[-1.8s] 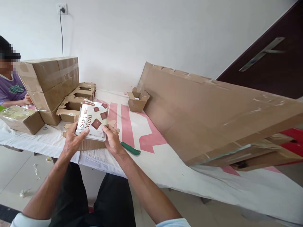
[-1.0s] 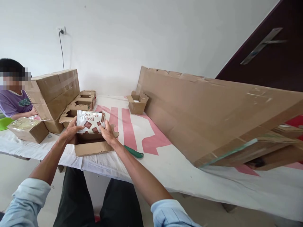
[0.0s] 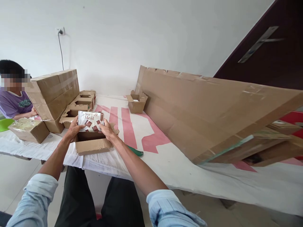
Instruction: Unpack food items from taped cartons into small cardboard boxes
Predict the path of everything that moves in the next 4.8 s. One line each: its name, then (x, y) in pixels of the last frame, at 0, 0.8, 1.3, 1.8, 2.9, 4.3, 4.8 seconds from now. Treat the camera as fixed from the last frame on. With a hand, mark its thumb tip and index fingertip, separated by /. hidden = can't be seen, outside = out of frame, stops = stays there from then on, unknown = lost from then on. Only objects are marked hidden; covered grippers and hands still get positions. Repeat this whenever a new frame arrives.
stack of white Super Meal packets: (90, 122) (89, 113) (90, 115) (92, 110) (46, 134) hidden hidden
open small cardboard box: (93, 142) (93, 142) (93, 142) (93, 142) (93, 136) (96, 153) (96, 154)
left hand: (86, 126)/(84, 114) (86, 119)/(82, 105) (86, 121)/(83, 106) (86, 116)/(79, 101) (49, 140)/(42, 136) unknown
right hand: (97, 124)/(98, 121) (98, 116)/(98, 108) (99, 118)/(99, 109) (101, 114)/(103, 105) (106, 134)/(105, 128) (112, 143)/(110, 140) (112, 143)/(109, 143)

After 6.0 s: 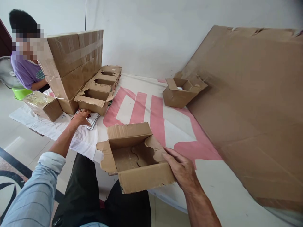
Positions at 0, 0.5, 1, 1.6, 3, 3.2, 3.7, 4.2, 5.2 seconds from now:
stack of white Super Meal packets: (90, 119) (85, 126) (90, 113) (89, 109) (89, 107) (91, 103) (96, 96) (96, 98) (95, 101)
open small cardboard box: (135, 156) (131, 156) (130, 155) (124, 151) (123, 151) (122, 153) (122, 156) (121, 148) (115, 148)
left hand: (90, 127)/(92, 113) (87, 132)/(91, 117) (88, 116)/(88, 107) (85, 111)/(80, 108) (95, 114)/(83, 105) (97, 109)/(86, 102) (101, 102)/(92, 95) (99, 106)/(93, 98) (104, 166)/(100, 135)
right hand: (161, 152)/(158, 148) (159, 151)/(155, 150) (159, 149)/(153, 148) (156, 144)/(149, 143) (155, 142)/(147, 140) (156, 143)/(148, 139) (156, 144)/(148, 139) (155, 144)/(147, 139) (130, 153)/(144, 132)

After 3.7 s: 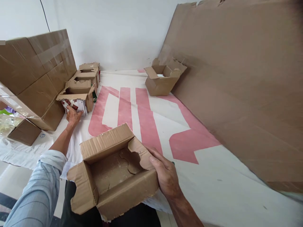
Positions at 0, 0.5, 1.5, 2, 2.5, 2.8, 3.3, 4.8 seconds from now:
stack of white Super Meal packets: (75, 107) (74, 109) (63, 122) (63, 122) (63, 122) hidden hidden hidden
open small cardboard box: (115, 173) (112, 170) (98, 192) (96, 198) (96, 188) (70, 140) (66, 120) (65, 122)
left hand: (82, 112)/(71, 107) (80, 117)/(72, 109) (88, 207)/(80, 159) (89, 209)/(79, 160) (82, 200)/(77, 162) (61, 145)/(57, 124) (78, 134)/(72, 119) (53, 142)/(54, 141)
right hand: (147, 155)/(138, 147) (145, 155)/(137, 148) (121, 172)/(131, 143) (144, 170)/(136, 153) (136, 170)/(135, 169) (98, 134)/(101, 136) (95, 139)/(96, 133) (122, 157)/(119, 157)

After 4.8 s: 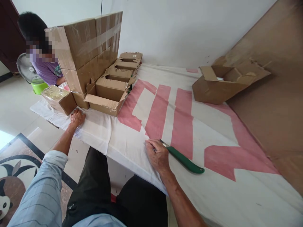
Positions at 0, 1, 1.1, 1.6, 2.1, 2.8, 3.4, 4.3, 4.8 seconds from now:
small carton sealed with yellowish tape: (59, 101) (59, 101) (59, 101) (59, 101) (59, 101) (58, 103) (57, 104) (63, 116) (77, 121)
left hand: (84, 115)/(84, 115) (101, 142)/(101, 127) (106, 151)/(108, 133) (101, 142)/(113, 134) (81, 111)/(85, 108) (57, 106)/(57, 104) (60, 105)/(55, 102) (71, 108)/(60, 106) (66, 107)/(60, 106)
right hand: (147, 143)/(143, 143) (115, 141)/(112, 141) (110, 142)/(107, 144) (102, 138)/(105, 144) (102, 130)/(107, 135) (110, 136)/(117, 143) (109, 136)/(117, 143) (109, 135)/(115, 142) (95, 145)/(97, 129)

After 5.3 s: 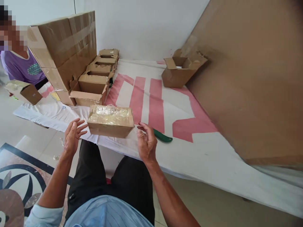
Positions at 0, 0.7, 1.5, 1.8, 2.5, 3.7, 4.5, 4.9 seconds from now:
green utility knife: (161, 136) (161, 136) (161, 136) (161, 136) (161, 136) (161, 136) (152, 126) (148, 152)
left hand: (75, 121)/(81, 119) (73, 144)/(96, 138) (93, 167)/(105, 143) (102, 168)/(112, 144) (99, 165)/(109, 145) (98, 151)/(104, 148) (104, 141)/(106, 137) (115, 151)/(115, 148)
right hand: (139, 130)/(138, 125) (103, 155)/(102, 152) (116, 154)/(115, 152) (122, 153)/(121, 153) (122, 154)/(120, 155) (118, 159)/(113, 156) (153, 130)/(152, 126) (154, 149)/(142, 150)

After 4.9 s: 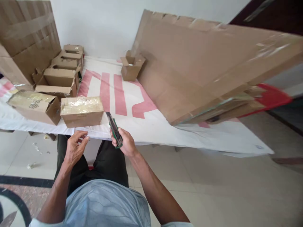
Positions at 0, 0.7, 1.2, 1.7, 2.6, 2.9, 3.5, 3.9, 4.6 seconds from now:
green utility knife: (115, 131) (55, 165) (44, 170) (46, 170) (46, 171) (47, 171) (47, 170) (50, 168) (47, 169)
left hand: (89, 137)/(90, 135) (53, 148)/(54, 156) (45, 154)/(45, 158) (26, 154)/(38, 160) (42, 155)/(45, 160) (44, 157)/(46, 160) (45, 158)/(46, 161) (46, 155)/(48, 159) (45, 155)/(48, 156)
right hand: (118, 127)/(111, 132) (61, 157)/(66, 165) (54, 164)/(60, 170) (56, 165)/(62, 170) (55, 166)/(62, 171) (56, 165)/(62, 171) (56, 163)/(62, 169) stops

